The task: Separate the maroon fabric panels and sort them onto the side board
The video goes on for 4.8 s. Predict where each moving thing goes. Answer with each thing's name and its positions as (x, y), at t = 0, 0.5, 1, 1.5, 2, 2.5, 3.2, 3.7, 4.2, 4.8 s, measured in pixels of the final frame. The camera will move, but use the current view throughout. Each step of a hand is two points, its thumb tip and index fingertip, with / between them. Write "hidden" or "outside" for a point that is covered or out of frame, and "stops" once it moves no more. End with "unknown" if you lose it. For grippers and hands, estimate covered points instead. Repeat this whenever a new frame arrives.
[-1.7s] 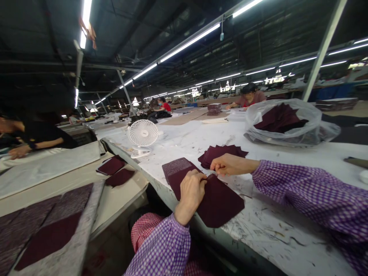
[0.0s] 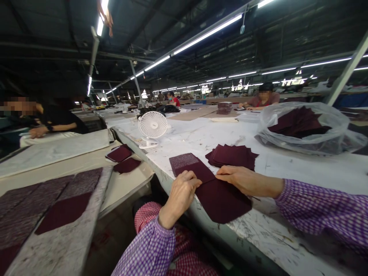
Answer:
maroon fabric panel: (223, 200) (222, 200) (222, 200) (223, 200) (233, 158) (235, 154) stops
maroon fabric panel: (190, 166) (190, 166) (190, 166) (190, 166) (190, 166) (192, 168) (152, 168) (173, 165) (212, 190) (221, 194)
left hand: (199, 182)/(203, 186) (198, 183)/(198, 187) (195, 193)/(191, 183) (197, 198)/(192, 189) (190, 183)/(191, 184) (195, 176)/(193, 175) (151, 162)/(152, 164) (164, 166)/(167, 167) (194, 172)/(194, 171) (208, 174)/(212, 178)
right hand: (227, 179)/(214, 181) (226, 180)/(203, 182) (215, 182)/(200, 174) (216, 185)/(211, 179) (235, 147)/(232, 144) (204, 164)/(202, 163) (201, 176)/(197, 172) (199, 162)/(189, 194) (211, 177)/(204, 169) (222, 169)/(218, 171)

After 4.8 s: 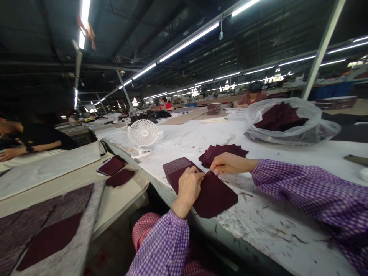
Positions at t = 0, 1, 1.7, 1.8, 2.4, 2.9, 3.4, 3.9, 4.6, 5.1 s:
maroon fabric panel: (214, 195) (215, 195) (215, 196) (215, 196) (213, 197) (211, 196) (210, 197) (212, 196) (225, 157) (225, 153)
left hand: (202, 176)/(207, 179) (202, 176)/(209, 177) (201, 177)/(211, 175) (201, 178)/(210, 175) (196, 179)/(203, 180) (190, 180)/(196, 183) (184, 183)/(188, 186) (186, 188)/(183, 183) (183, 186)/(186, 189) (186, 190)/(187, 192)
right hand: (215, 169)/(212, 172) (218, 174)/(215, 174) (218, 171)/(208, 172) (216, 173)/(206, 174) (217, 175)/(208, 178) (217, 177)/(200, 179) (212, 176)/(195, 181) (202, 182)/(190, 177) (222, 146)/(219, 143) (203, 191)/(195, 182)

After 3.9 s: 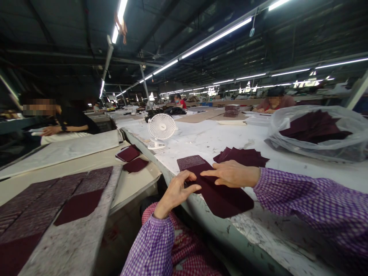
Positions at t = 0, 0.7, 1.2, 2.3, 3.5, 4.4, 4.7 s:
maroon fabric panel: (227, 198) (243, 161) (250, 156) stops
maroon fabric panel: (196, 167) (196, 167) (203, 169) (198, 165) (206, 170) (232, 193) (236, 196)
left hand: (200, 185)/(197, 180) (196, 183)/(198, 186) (198, 187)/(200, 190) (188, 165)/(187, 176) (210, 195)/(213, 198) (213, 169)/(213, 171) (216, 173)/(220, 175)
right hand: (216, 182)/(203, 175) (239, 149)/(236, 147) (216, 191)/(208, 181) (206, 174)/(204, 173) (209, 163)/(203, 174) (227, 180)/(241, 178) (230, 177)/(244, 180)

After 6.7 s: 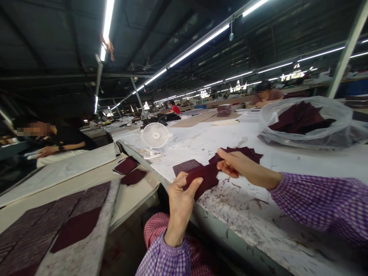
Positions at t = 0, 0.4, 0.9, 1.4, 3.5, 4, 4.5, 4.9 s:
maroon fabric panel: (202, 178) (204, 184) (210, 193) (205, 195) (195, 188) (194, 187) (202, 190) (212, 191)
left hand: (201, 178)/(202, 179) (201, 178)/(197, 177) (199, 180)/(196, 176) (188, 178)/(185, 176) (179, 175)/(177, 169) (179, 175)/(177, 170) (185, 179)/(181, 171) (197, 182)/(195, 182)
right hand: (215, 150)/(220, 170) (212, 169)/(208, 153) (208, 177)/(219, 174) (208, 177)/(230, 180) unknown

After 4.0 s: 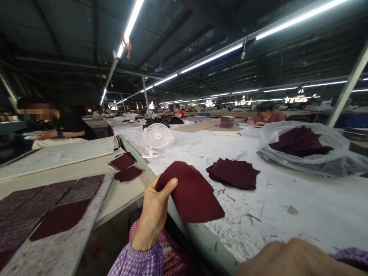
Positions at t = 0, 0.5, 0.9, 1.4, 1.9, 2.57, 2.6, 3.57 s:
maroon fabric panel: (191, 193) (198, 198) (208, 200) (208, 214) (205, 208) (208, 211) (208, 210) (206, 200)
left hand: (177, 179)/(175, 174) (183, 183)/(180, 175) (194, 188)/(192, 188) (192, 187)/(182, 199) (192, 184)/(183, 199) (194, 188)/(194, 189) (194, 188)/(195, 190) unknown

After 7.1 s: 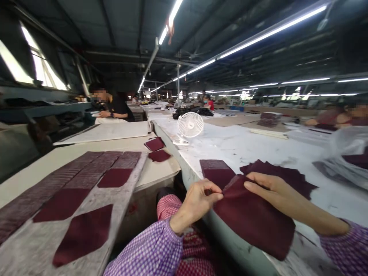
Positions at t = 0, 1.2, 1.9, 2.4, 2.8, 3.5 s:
left hand: (223, 195)/(222, 196) (241, 189)/(246, 192) (243, 189)/(248, 195) (240, 190)/(245, 193) (233, 192)/(235, 197) (223, 194)/(226, 192)

